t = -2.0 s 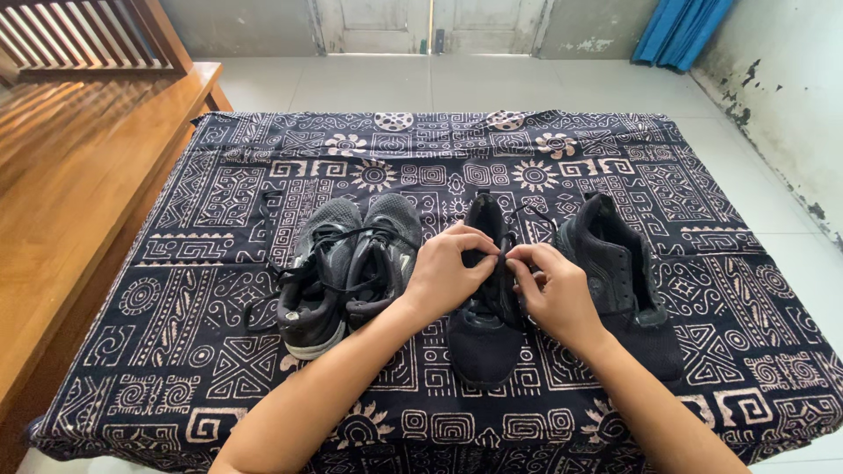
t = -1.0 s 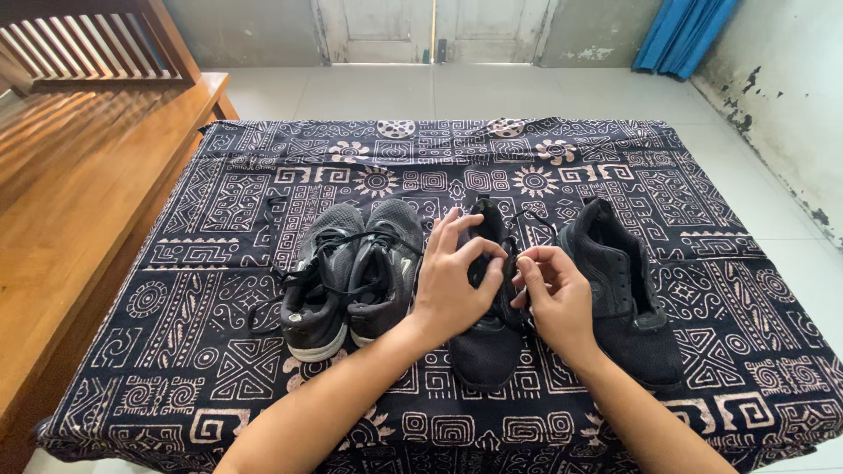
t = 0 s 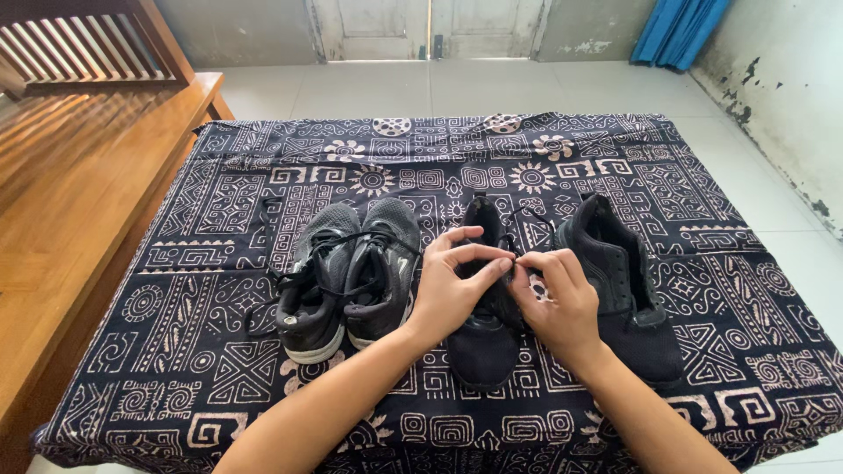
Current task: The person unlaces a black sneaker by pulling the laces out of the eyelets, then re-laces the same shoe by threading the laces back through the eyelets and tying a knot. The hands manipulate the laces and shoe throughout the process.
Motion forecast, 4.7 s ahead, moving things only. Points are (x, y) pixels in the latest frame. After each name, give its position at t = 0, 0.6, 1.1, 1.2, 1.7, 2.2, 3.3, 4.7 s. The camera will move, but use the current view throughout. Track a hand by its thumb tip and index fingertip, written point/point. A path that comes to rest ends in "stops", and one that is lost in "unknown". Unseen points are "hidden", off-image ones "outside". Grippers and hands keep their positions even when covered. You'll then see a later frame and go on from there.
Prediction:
left hand: (503, 265)/(503, 254) (501, 261)/(501, 251) (500, 260)/(470, 263) (503, 261)/(485, 259) (508, 259)/(505, 251) (487, 262)/(486, 254) (491, 265)/(492, 257) (502, 263)/(501, 256)
right hand: (515, 269)/(523, 260) (512, 272)/(518, 265) (515, 271)/(519, 265) (519, 269)/(517, 266) (530, 261)/(526, 262) (511, 263)/(514, 254) (507, 264)/(511, 255) (526, 268)/(517, 269)

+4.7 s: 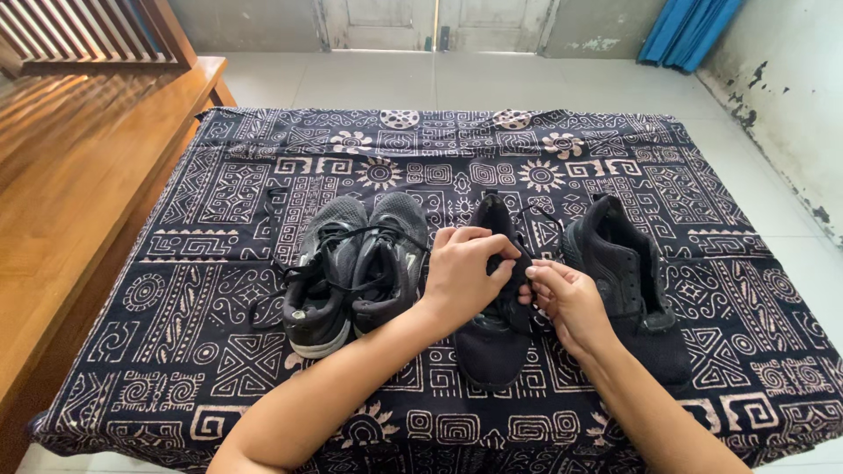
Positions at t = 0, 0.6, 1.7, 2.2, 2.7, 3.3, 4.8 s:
black shoelace: (526, 266) (522, 266) (523, 266) (517, 272) (516, 273) (516, 267) (494, 251)
left hand: (511, 262)/(511, 255) (509, 265)/(511, 258) (510, 266)/(512, 256) (513, 269)/(505, 270) (516, 269)/(507, 270) (509, 264)/(503, 264) (478, 222)/(479, 229)

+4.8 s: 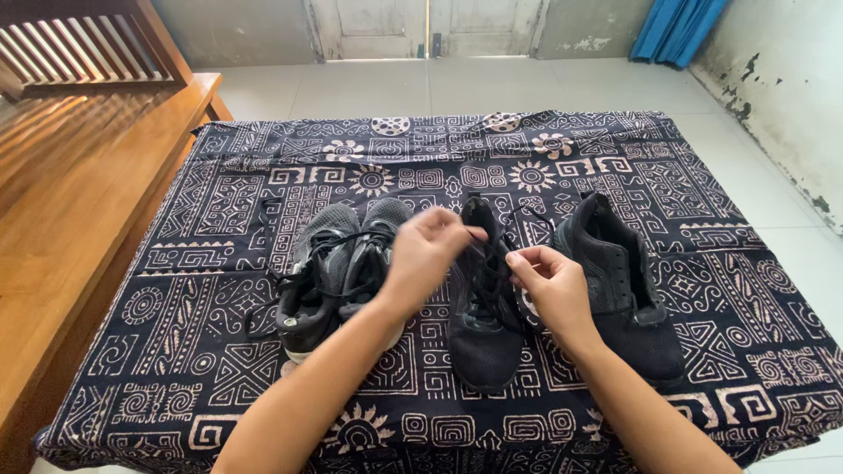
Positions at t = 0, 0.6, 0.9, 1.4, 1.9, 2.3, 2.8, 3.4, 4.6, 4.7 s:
black shoelace: (485, 253) (404, 192) (483, 273) (492, 237) (496, 261) (493, 266) (490, 268) (488, 269) (485, 261) (485, 262)
left hand: (464, 224)/(466, 231) (280, 61)/(275, 61) (425, 168)/(414, 135) (485, 279)/(480, 253) (482, 283)/(481, 263) (482, 282)/(482, 265) (481, 275)/(480, 261) (486, 282)/(480, 262) (473, 242)/(474, 243) (474, 245)/(473, 245)
right hand: (511, 257)/(507, 261) (505, 257)/(498, 254) (498, 251)/(501, 247) (504, 232)/(508, 236) (508, 260)/(504, 243) (507, 274)/(503, 258) (506, 269)/(500, 260) (513, 275)/(496, 262) (507, 260)/(494, 247) (507, 265)/(495, 250)

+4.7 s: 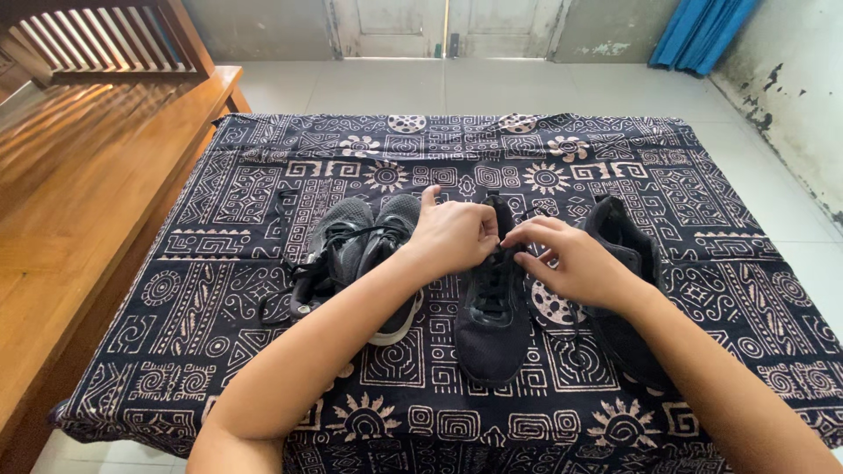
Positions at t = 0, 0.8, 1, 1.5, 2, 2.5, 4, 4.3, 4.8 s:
black shoelace: (498, 257) (496, 260) (496, 263) (496, 269) (496, 266) (492, 269) (493, 266) (493, 266) (484, 278)
left hand: (488, 241)/(487, 241) (490, 238)/(486, 239) (489, 236)/(486, 236) (490, 244)/(494, 223) (487, 250)/(482, 246) (487, 250)/(484, 245) (494, 234)/(486, 230) (500, 253)/(503, 227) (466, 203)/(473, 192)
right hand: (521, 261)/(509, 245) (501, 263)/(510, 256) (510, 271)/(510, 262) (523, 256)/(509, 229) (525, 253)/(513, 244) (538, 226)/(523, 207) (518, 265)/(501, 247) (511, 234)/(505, 213) (501, 235)/(493, 228)

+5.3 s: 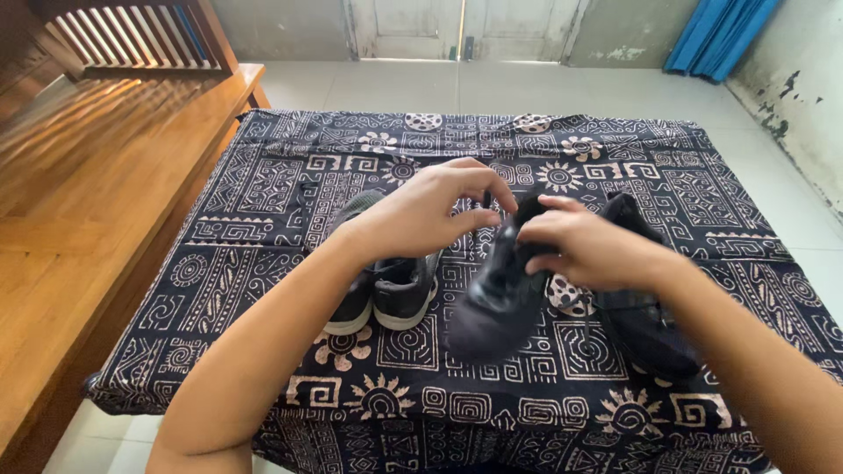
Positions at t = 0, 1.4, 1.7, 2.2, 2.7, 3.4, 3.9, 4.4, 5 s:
black sneaker: (501, 283) (479, 266) (499, 256) (601, 254) (743, 302) (661, 266) (655, 232) (648, 226) (654, 256)
black sneaker without laces: (641, 292) (641, 292) (658, 289) (762, 144) (695, 22) (556, 140) (550, 260) (560, 252) (566, 247)
black shoelace: (498, 273) (492, 227) (492, 227) (614, 227) (624, 269) (636, 321) (533, 215) (533, 183) (644, 222)
left hand: (503, 223)/(511, 206) (409, 311)/(385, 264) (492, 339)/(487, 273) (584, 335)/(598, 296) (661, 300)/(691, 276) (716, 341)/(692, 291) (535, 201)/(547, 235) (536, 158)/(530, 146) (567, 294)/(535, 252)
right hand: (529, 272)/(518, 243) (509, 261)/(501, 237) (596, 238)/(636, 219) (733, 150)/(759, 122) (723, 33)/(730, 19) (579, 162)/(561, 154) (579, 264)/(552, 255) (636, 306)/(622, 275) (792, 220)/(760, 203)

